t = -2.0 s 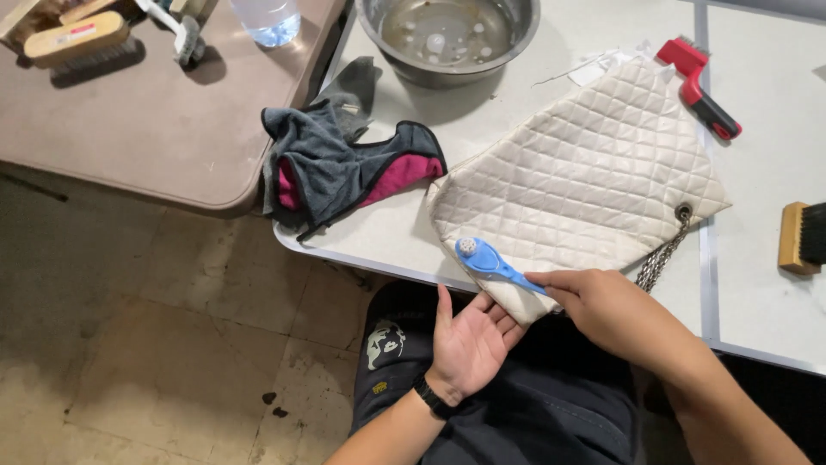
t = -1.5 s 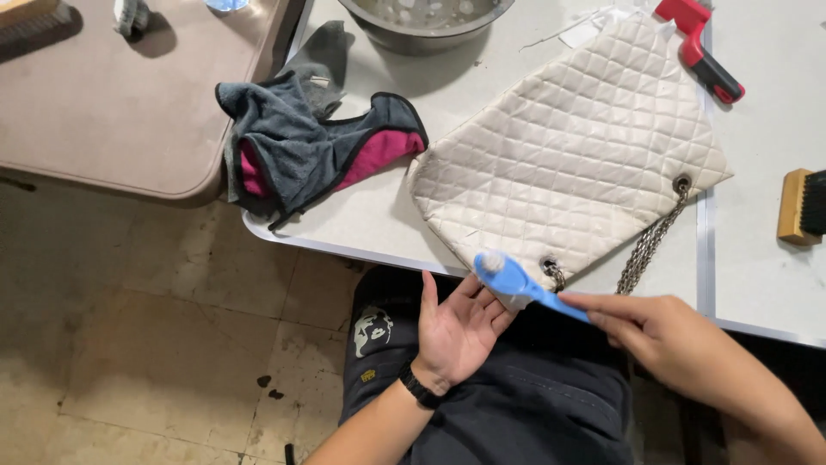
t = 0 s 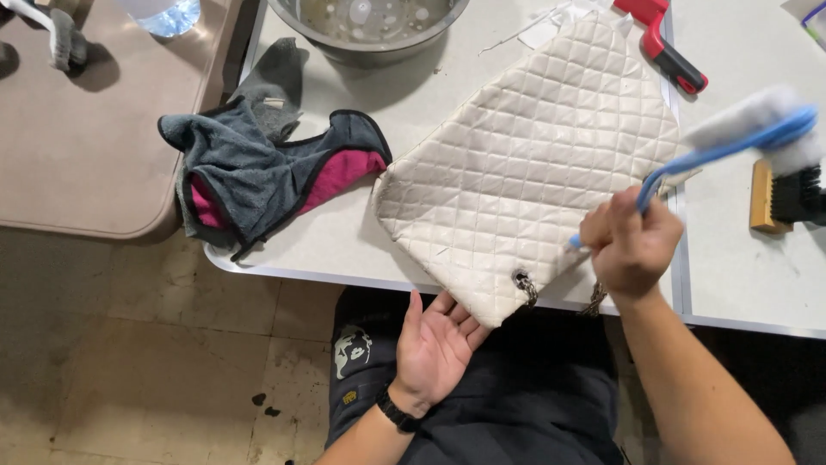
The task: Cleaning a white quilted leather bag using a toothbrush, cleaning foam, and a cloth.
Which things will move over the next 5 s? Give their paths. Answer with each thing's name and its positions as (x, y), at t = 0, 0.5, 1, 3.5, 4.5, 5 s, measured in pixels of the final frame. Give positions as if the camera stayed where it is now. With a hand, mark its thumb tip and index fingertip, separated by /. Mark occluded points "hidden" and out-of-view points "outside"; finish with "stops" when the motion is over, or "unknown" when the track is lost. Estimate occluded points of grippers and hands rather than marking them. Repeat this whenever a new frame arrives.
white quilted leather bag: (532, 174) (532, 172) (532, 170) (553, 171) (538, 190) (541, 178)
blue long-handled brush: (684, 163) (684, 233) (718, 287) (774, 231) stops
dark grey and pink cloth: (265, 174) (265, 174) (265, 174) (601, 306) (551, 164) (495, 206)
left hand: (413, 292)/(469, 276) (412, 290)/(468, 275) (408, 288)/(463, 273) (482, 341)/(483, 303) (387, 197)/(406, 184) (365, 183)/(399, 203)
right hand: (627, 191)/(616, 237) (616, 248)/(623, 274) (661, 283)/(636, 314) (665, 276)/(667, 272) (498, 134)/(489, 106) (412, 210)/(396, 166)

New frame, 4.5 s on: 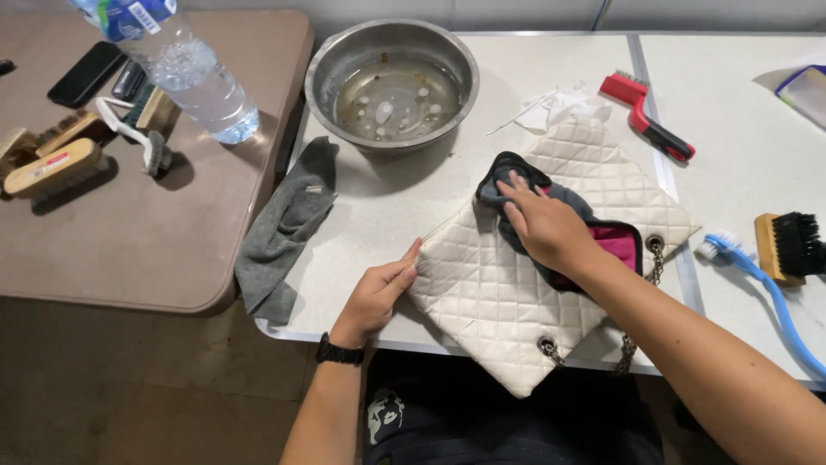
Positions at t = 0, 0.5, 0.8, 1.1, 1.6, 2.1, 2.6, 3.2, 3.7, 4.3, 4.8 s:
white quilted leather bag: (549, 258) (550, 248) (553, 243) (563, 245) (569, 248) (555, 241) (555, 253) (549, 260) (556, 260) (542, 262) (550, 267)
dark grey and pink cloth: (561, 230) (512, 272) (511, 273) (514, 290) (520, 293) (555, 323) (621, 355) (568, 272) (603, 348) (599, 241) (588, 351)
left hand: (413, 271)/(429, 257) (393, 259)/(424, 274) (366, 247)/(431, 286) (384, 251)/(435, 267) (447, 242)/(428, 260) (439, 237)/(413, 262) (437, 240)/(407, 262) (435, 233)/(413, 264) (433, 232)/(412, 264) (431, 235)/(405, 263) (429, 232)/(404, 261)
right hand: (508, 210)/(498, 186) (436, 281)/(420, 242) (447, 294)/(421, 271) (446, 328)/(434, 322) (440, 323)/(442, 321) (486, 381)/(490, 382) (639, 306)/(613, 317) (528, 219)/(528, 228) (565, 331)/(556, 349) (635, 192)/(633, 192) (567, 329)/(593, 342)

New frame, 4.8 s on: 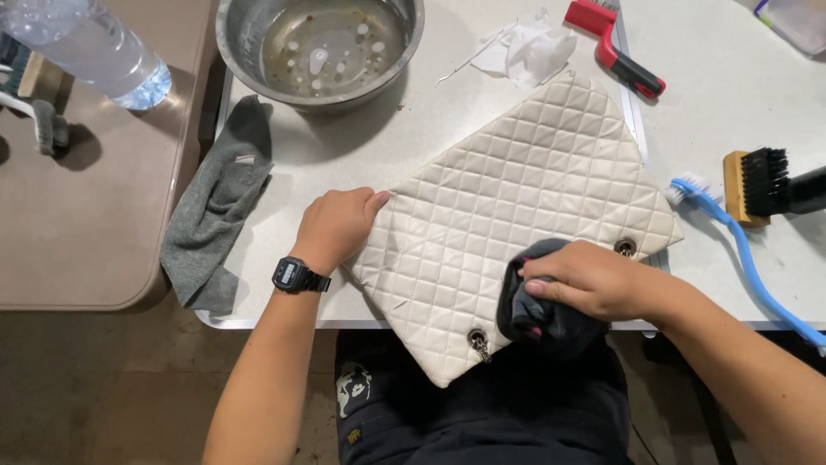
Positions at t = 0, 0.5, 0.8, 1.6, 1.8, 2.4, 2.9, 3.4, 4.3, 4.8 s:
white quilted leather bag: (506, 222) (483, 226) (477, 235) (496, 226) (485, 230) (461, 237) (461, 237) (461, 237) (479, 218) (487, 222)
dark grey and pink cloth: (552, 304) (689, 185) (559, 181) (596, 264) (651, 265) (347, 40) (260, 207) stops
grey microfiber cloth: (217, 207) (217, 207) (217, 207) (217, 207) (217, 207) (217, 176) outside (638, 272) (390, 233) (446, 242)
left hand: (381, 189)/(358, 223) (359, 192)/(345, 214) (424, 153)/(422, 144) (457, 124)/(448, 142) (454, 119)/(440, 143) (259, 205)/(230, 179) outside (525, 411)/(566, 387) (317, 214)/(348, 222) (319, 216)/(341, 231)
right hand: (528, 285)/(555, 296) (813, 89)/(774, 100) (523, 133)/(514, 112) (563, 232)/(549, 235) (604, 207)/(586, 207) outside (260, 259)/(238, 232) (490, 181)/(489, 135) (351, 264)/(340, 200) (428, 285)/(395, 239)

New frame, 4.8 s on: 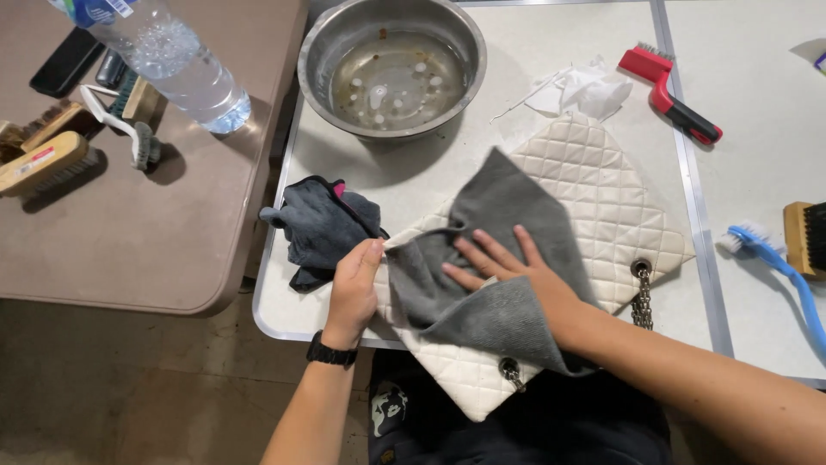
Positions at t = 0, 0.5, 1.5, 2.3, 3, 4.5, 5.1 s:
white quilted leather bag: (542, 258) (527, 272) (548, 258) (531, 271) (540, 245) (552, 241) (570, 250)
grey microfiber cloth: (497, 274) (531, 223) (452, 306) (590, 213) (480, 332) hidden (346, 360)
left hand: (375, 241)/(395, 256) (377, 243)/(401, 254) (375, 260)/(413, 237) (415, 258)/(419, 244) (397, 248)/(411, 237) (530, 401)/(518, 353) outside/(320, 387)
right hand: (474, 314)/(446, 267) (497, 244)/(501, 190) (414, 367)/(394, 314) (561, 228)/(575, 175) (467, 404)/(442, 354) unknown

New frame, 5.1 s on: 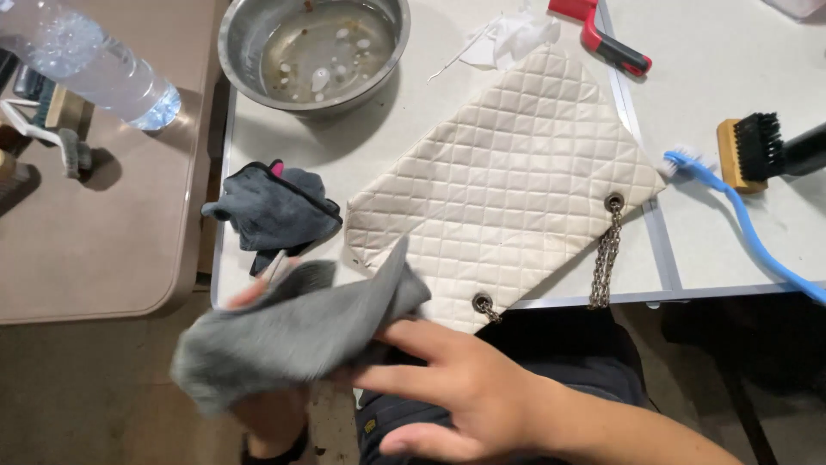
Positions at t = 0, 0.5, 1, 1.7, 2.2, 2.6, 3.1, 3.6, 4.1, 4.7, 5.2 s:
white quilted leather bag: (503, 191) (503, 191) (497, 189) (456, 60) (489, 153) (481, 141) stops
grey microfiber cloth: (297, 333) (262, 228) stops
black foam bottle with white pump: (805, 152) (805, 152) (805, 152) (805, 152) (805, 152) (805, 152) (805, 152) (690, 220) (594, 276) (712, 242) outside
left hand: (327, 419)/(243, 351) (328, 230)/(299, 175) (383, 192)/(371, 192) (274, 65)/(268, 69) (395, 182)/(384, 182) (521, 289)/(529, 224) (523, 269)/(522, 219) (535, 278)/(522, 221) (531, 281)/(516, 220) (527, 283)/(516, 222) (526, 285)/(490, 251)
right hand: (383, 441)/(346, 357) (581, 356)/(564, 335) (556, 258)/(568, 223) (664, 126)/(705, 76) (562, 197)/(574, 169) (555, 185)/(572, 160) (725, 198)/(743, 182) unknown

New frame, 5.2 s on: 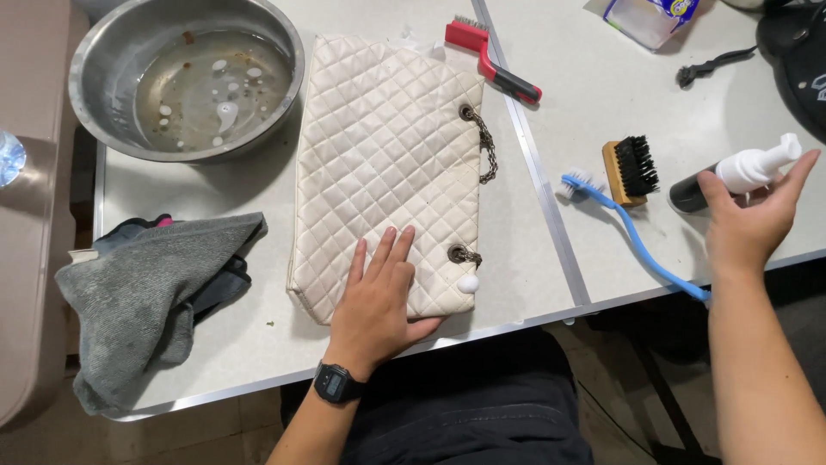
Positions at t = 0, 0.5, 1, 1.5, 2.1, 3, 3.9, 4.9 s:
white quilted leather bag: (387, 178) (387, 178) (387, 178) (387, 178) (387, 178) (393, 194) (403, 198) (404, 197)
blue long-handled brush: (629, 229) (606, 254) (537, 285) (545, 301) (535, 303) (521, 324) (532, 333) (514, 339)
black foam bottle with white pump: (729, 178) (707, 185) (707, 185) (707, 185) (707, 185) (707, 185) hidden hidden
left hand: (448, 318)/(408, 288) (437, 312)/(402, 290) (438, 314)/(400, 289) (424, 302)/(396, 294) (397, 266)/(405, 256) (396, 268)/(403, 267) (396, 271)/(401, 268) (395, 275)/(403, 269)
right hand: (713, 174)/(805, 158) (615, 304)/(610, 287) (561, 336)/(558, 300) (580, 349)/(555, 315) (560, 349)/(531, 308) (555, 336)/(522, 294) (564, 362)/(534, 318) (554, 351)/(520, 306)

